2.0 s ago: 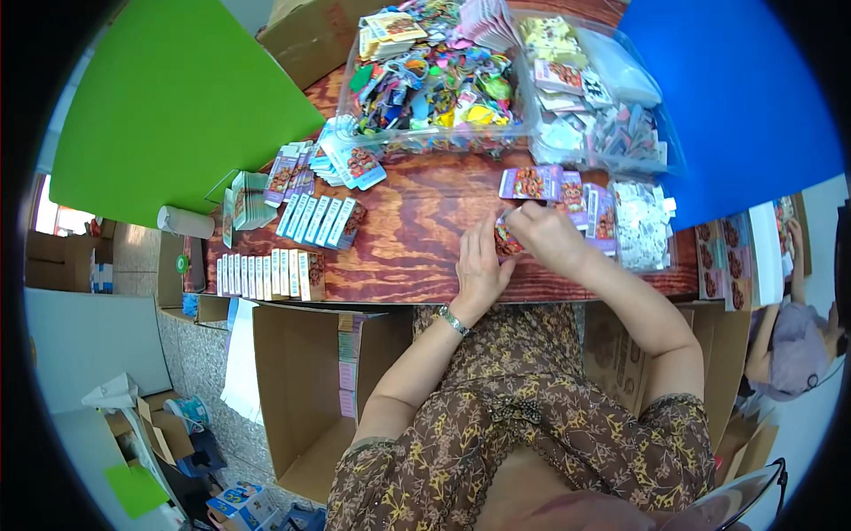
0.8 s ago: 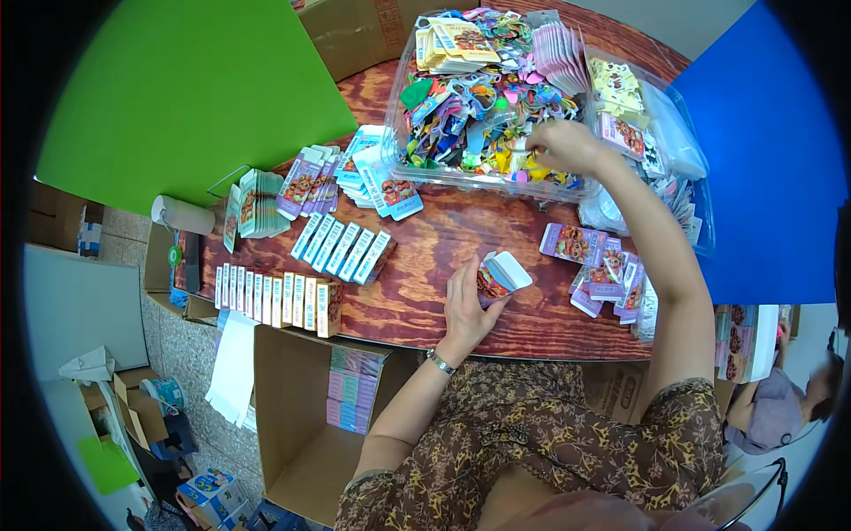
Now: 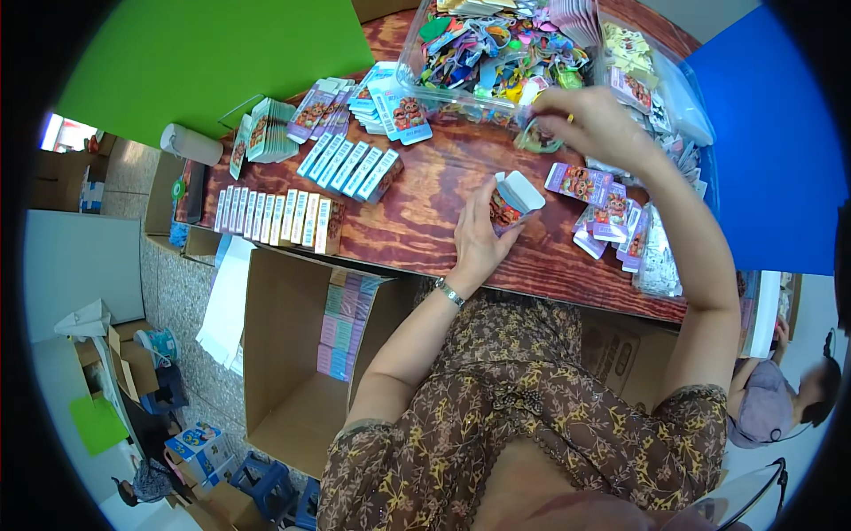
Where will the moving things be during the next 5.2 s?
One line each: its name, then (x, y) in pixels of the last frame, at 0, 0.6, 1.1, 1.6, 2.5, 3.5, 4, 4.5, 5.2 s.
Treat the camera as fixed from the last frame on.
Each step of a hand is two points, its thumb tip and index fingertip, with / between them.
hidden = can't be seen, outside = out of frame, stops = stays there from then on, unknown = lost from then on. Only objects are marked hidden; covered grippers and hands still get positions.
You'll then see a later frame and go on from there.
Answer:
purple cartoon box: (509, 203) (493, 206) (496, 215) (507, 239) (498, 242) (509, 240) (441, 221) (404, 230) (404, 230)
purple cartoon box: (580, 183) (580, 183) (580, 183) (580, 183) (580, 183) (580, 183) (577, 181) (498, 206) (522, 231)
small bagged trinket: (537, 133) (497, 200) hidden hidden hidden hidden hidden hidden hidden
left hand: (518, 225)/(493, 179) (522, 221)/(467, 181) (516, 230)/(473, 191) (493, 252)/(496, 236) (495, 251)/(484, 231) (500, 251)/(500, 234) (454, 235)/(436, 193) (516, 224)/(484, 187) (519, 244)/(515, 203)
right hand: (543, 126)/(539, 115) (516, 206)/(506, 185) (508, 229)/(513, 203) (533, 235)/(524, 224) (522, 246)/(507, 232) (527, 247)/(521, 236) (555, 205)/(551, 183) (521, 234)/(512, 196) (623, 148)/(627, 142)

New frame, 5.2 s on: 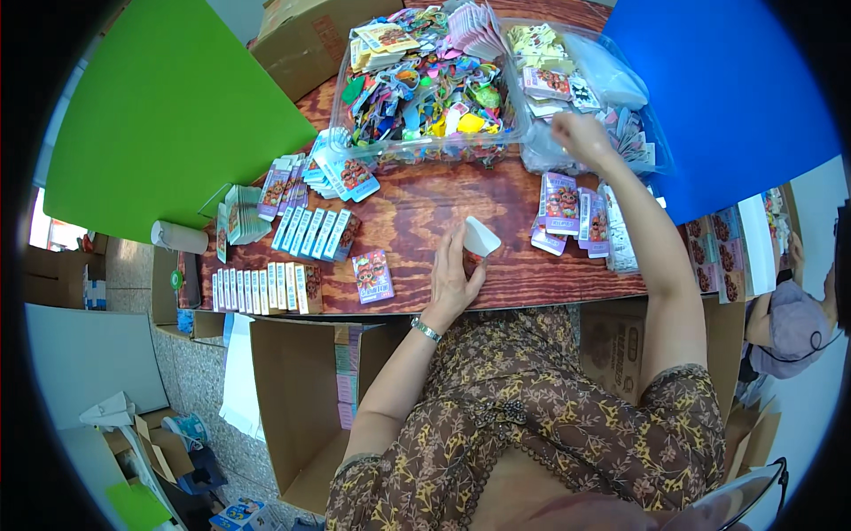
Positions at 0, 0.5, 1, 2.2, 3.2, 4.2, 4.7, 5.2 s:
purple cartoon box: (475, 248) (467, 241) (475, 252) (492, 252) (485, 252) (488, 252) stops
pale blue card packet: (547, 146) (489, 222) (476, 242) (482, 248) (477, 248) (481, 247) (483, 246) (487, 244)
small white sachet: hidden hidden hidden hidden hidden hidden (641, 221) (654, 196)
right hand: (555, 139)/(558, 131) (518, 218)/(515, 203) (489, 251)/(489, 236) (615, 197)/(621, 197) (648, 202)/(649, 202) (628, 244)/(630, 237) (644, 220)/(650, 221) (652, 196)/(652, 200)

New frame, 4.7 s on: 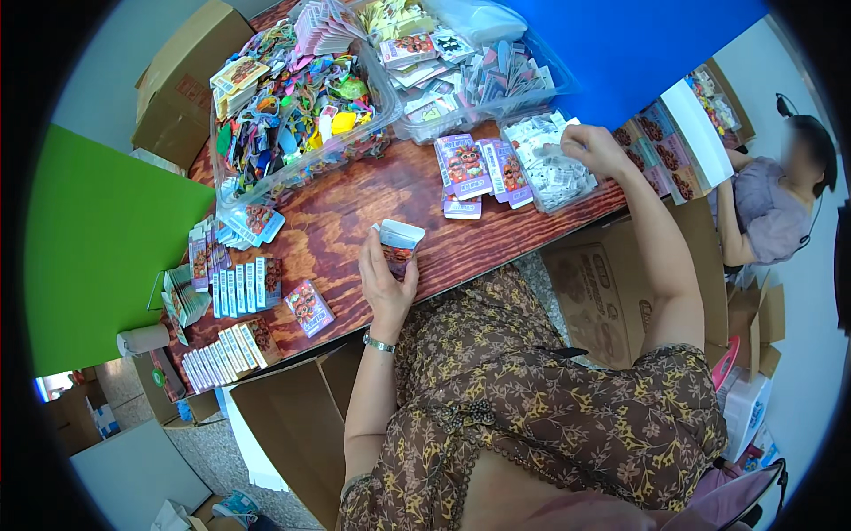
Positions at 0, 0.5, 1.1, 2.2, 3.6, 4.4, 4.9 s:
purple cartoon box: (398, 248) (402, 246) (413, 226) (369, 237) stops
small white sachet: (560, 150) (566, 120) (468, 149) hidden hidden hidden hidden
green bagged trinket: hidden hidden hidden (323, 107) (350, 225) (359, 233) (348, 236)
left hand: (408, 259)/(371, 229) (410, 257)/(374, 227) (416, 248)/(383, 213) (385, 253)/(349, 227) (380, 249)/(335, 230) stops
right hand: (563, 148)/(570, 147) (563, 121)/(566, 124) (474, 144)/(475, 146) (320, 117)/(324, 100) (356, 227)/(356, 216) (370, 224)/(352, 217) (359, 232)/(344, 232)

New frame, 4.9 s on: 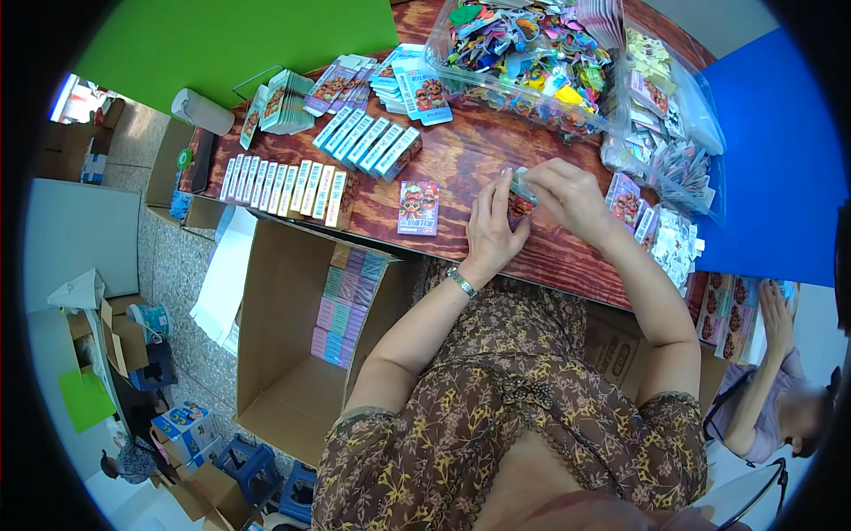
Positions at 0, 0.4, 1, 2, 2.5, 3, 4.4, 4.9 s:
purple cartoon box: (521, 198) (523, 197) (525, 199) (527, 201) (520, 197) (510, 198) (522, 220) (520, 218)
left hand: (522, 217)/(506, 169) (524, 219)/(507, 169) (528, 221)/(512, 170) (527, 222)/(518, 175) (525, 217)/(500, 170) (523, 215)/(485, 177) (507, 228)/(503, 211) (509, 227)/(503, 209)
right hand: (533, 188)/(525, 178) (535, 179)/(528, 169) (541, 196)/(528, 183) (537, 189)/(540, 181) (534, 192)/(540, 186) (524, 209)/(532, 190) (539, 218)/(532, 207) (538, 236)/(527, 221)

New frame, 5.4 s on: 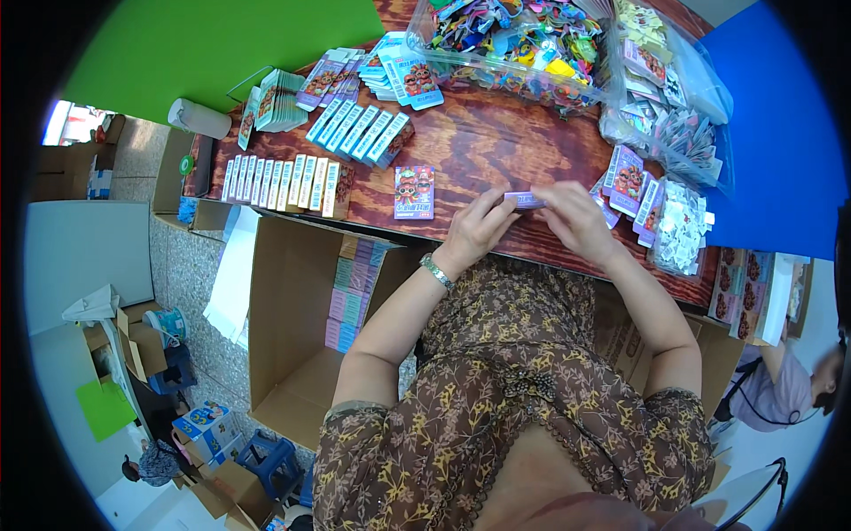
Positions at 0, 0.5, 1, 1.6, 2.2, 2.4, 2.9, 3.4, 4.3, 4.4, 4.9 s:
purple cartoon box: (523, 200) (394, 189) stops
purple cartoon box: (626, 179) (629, 172) (558, 176) (538, 194) (548, 192) (552, 183) (552, 203) (556, 204) (557, 210) stops
grey card packet with yellow figure: hidden hidden hidden (633, 94) (652, 100) (612, 147) (570, 198) (550, 197) (549, 204) stops
left hand: (509, 211)/(513, 198) (431, 165)/(435, 146) (551, 195)/(537, 142) (533, 213)/(526, 167) (540, 212)/(536, 167) (542, 201)/(535, 154) (538, 208)/(543, 168) (545, 218)/(539, 170) (544, 227)/(544, 177) stops
right hand: (541, 217)/(531, 193) (613, 201)/(608, 171) (572, 183)/(566, 159) (636, 128)/(641, 116) (670, 99)/(669, 97) (646, 138)/(644, 137) (585, 183)/(584, 175) (589, 210)/(591, 192) (690, 208)/(692, 208) (687, 208)/(688, 208) (668, 219)/(674, 212)

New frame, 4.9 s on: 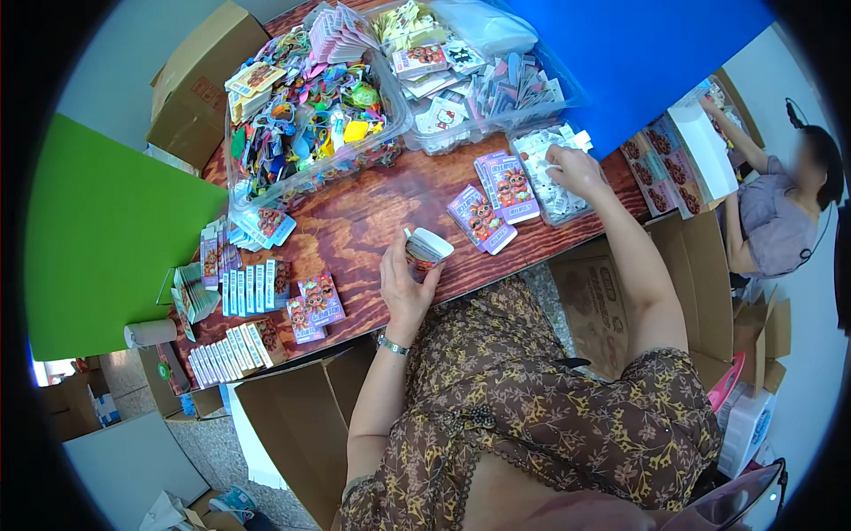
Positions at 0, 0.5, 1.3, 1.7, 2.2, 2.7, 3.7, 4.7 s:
purple cartoon box: (424, 251) (425, 245) (387, 242) (383, 236) (382, 236) (388, 238) (375, 241) (378, 249)
small white sachet: (548, 165) (542, 142) hidden hidden hidden hidden hidden hidden
small bagged trinket: hidden hidden hidden hidden hidden (347, 108) (355, 235) hidden
left hand: (436, 263)/(400, 233) (437, 260)/(400, 229) (406, 251)/(365, 229) (401, 251)/(369, 228) (402, 251)/(371, 226) (405, 254)/(375, 231) (393, 246)/(348, 229) (392, 265)/(361, 255)
right hand: (549, 170)/(552, 160) (541, 147)/(544, 146) (393, 243)/(373, 237) (345, 136)/(336, 126) (343, 105)/(346, 103) (360, 117)/(354, 110) (358, 231)/(339, 220) (396, 249)/(387, 233)

